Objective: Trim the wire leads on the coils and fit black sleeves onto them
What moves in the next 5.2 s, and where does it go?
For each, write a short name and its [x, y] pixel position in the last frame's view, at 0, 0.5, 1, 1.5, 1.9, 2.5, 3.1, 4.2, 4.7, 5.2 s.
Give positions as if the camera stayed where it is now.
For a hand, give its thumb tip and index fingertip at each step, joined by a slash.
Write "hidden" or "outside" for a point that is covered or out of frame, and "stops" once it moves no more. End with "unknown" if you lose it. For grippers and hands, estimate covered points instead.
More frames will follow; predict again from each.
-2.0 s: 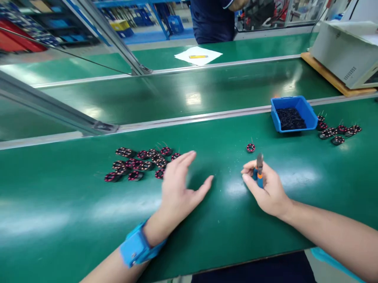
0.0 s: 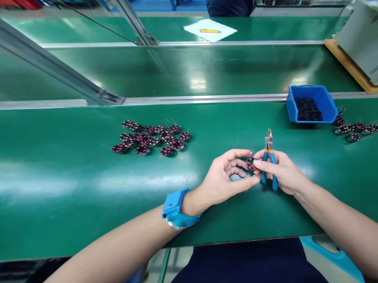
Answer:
blue-handled wire cutters: [269, 156] [272, 162] [270, 179] [270, 184] [270, 184] [270, 185] [271, 184] [271, 183] [268, 186] [269, 187]
red-wound ring coil: [251, 164] [237, 172] [230, 180] [228, 183] [228, 183] [229, 183] [229, 186] [229, 187] [231, 190] [230, 192]
left hand: [257, 182]/[253, 156] [245, 183]/[244, 171] [237, 193]/[248, 177] [235, 195]/[247, 179] [235, 195]/[247, 179] [235, 195]/[247, 180] [234, 197]/[247, 180] [234, 198]/[247, 182] [237, 200]/[248, 187] [238, 202]/[248, 189]
right hand: [251, 164]/[254, 160] [260, 168]/[255, 170] [265, 194]/[258, 195] [264, 199]/[259, 198] [265, 200]/[260, 200] [266, 202]/[261, 200] [264, 198]/[262, 199] [265, 198]/[262, 200] [264, 201]/[260, 200] [265, 203]/[261, 201]

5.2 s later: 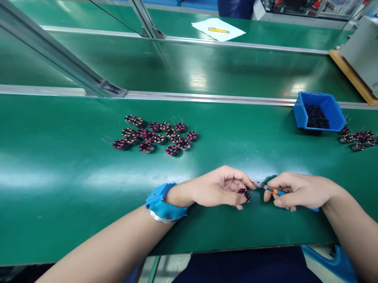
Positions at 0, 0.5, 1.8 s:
large pile of ring coils: [154, 136] [154, 136] [124, 143]
left hand: [250, 206]/[258, 193] [250, 206]/[257, 192] [209, 142]/[209, 140]

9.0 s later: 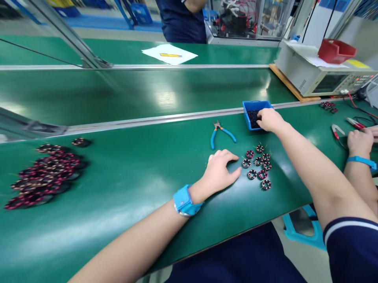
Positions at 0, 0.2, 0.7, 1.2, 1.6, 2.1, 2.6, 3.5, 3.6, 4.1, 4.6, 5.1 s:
copper-wound ring coil: [246, 164] [247, 162] [243, 157] [207, 189] [205, 190] [205, 190] [205, 191] [205, 190] [206, 190] [207, 190] [208, 192] [205, 166]
small black sleeve: hidden hidden hidden hidden [221, 171] [215, 179] [214, 180] [211, 182] [211, 182] [213, 183] hidden hidden
left hand: [240, 168]/[239, 162] [251, 167]/[244, 159] [247, 161]/[245, 157] [210, 199]/[207, 189] [207, 199]/[210, 187] [207, 199]/[212, 188] [206, 199]/[212, 189] [208, 197]/[212, 188] [208, 197]/[212, 188] [209, 199]/[212, 186] [209, 200]/[212, 191] [206, 171]/[206, 164]
right hand: [259, 121]/[258, 118] [259, 122]/[257, 118] [261, 118]/[262, 119] [216, 187]/[206, 187] [219, 176]/[218, 175] [211, 177]/[215, 173] [211, 179]/[215, 175] [210, 181]/[213, 177] [210, 184]/[212, 179] [216, 185]/[213, 189] [216, 188]/[210, 192] [234, 151]/[226, 145]

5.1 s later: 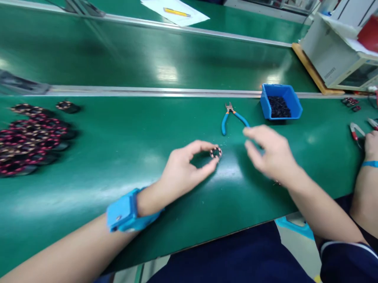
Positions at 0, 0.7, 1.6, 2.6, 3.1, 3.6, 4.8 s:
copper-wound ring coil: [216, 153] [217, 135] stops
red-wound ring coil: [263, 144] [263, 143] [211, 175] [213, 176] [214, 177] [217, 180] [207, 136]
left hand: [215, 159]/[216, 150] [264, 149]/[271, 134] [221, 179]/[216, 173] [221, 181]/[217, 175] [221, 181]/[218, 174] [225, 188]/[220, 179] [239, 158]/[240, 145]
right hand: [251, 141]/[243, 132] [278, 106]/[276, 105] [221, 165]/[226, 167] [222, 167]/[226, 169] [220, 169]/[224, 170] [225, 175]/[222, 179] [272, 109]/[273, 104]

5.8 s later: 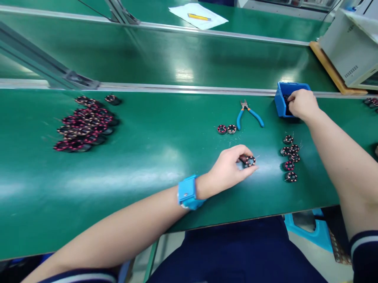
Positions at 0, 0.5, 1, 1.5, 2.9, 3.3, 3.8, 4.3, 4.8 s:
copper-wound ring coil: [250, 161] [232, 164] [231, 163] [232, 164] [220, 143] [217, 135] stops
copper-wound ring coil: [291, 177] [291, 177] [291, 177] [291, 177] [291, 177] [291, 177] [291, 177] [291, 177] [252, 162]
left hand: [256, 168]/[251, 162] [240, 172]/[235, 165] [240, 171]/[233, 165] [240, 171]/[233, 165] [229, 149]/[221, 145] [262, 171]/[263, 151] [283, 170]/[282, 164] [289, 193]/[281, 174] [258, 173]/[252, 162]
right hand: [293, 103]/[287, 102] [239, 157]/[242, 154] [238, 157]/[239, 155] [238, 158]/[238, 156] [264, 137]/[257, 124] [284, 108]/[286, 108] [287, 104]/[286, 104] [306, 173]/[305, 175] [267, 167]/[263, 169]

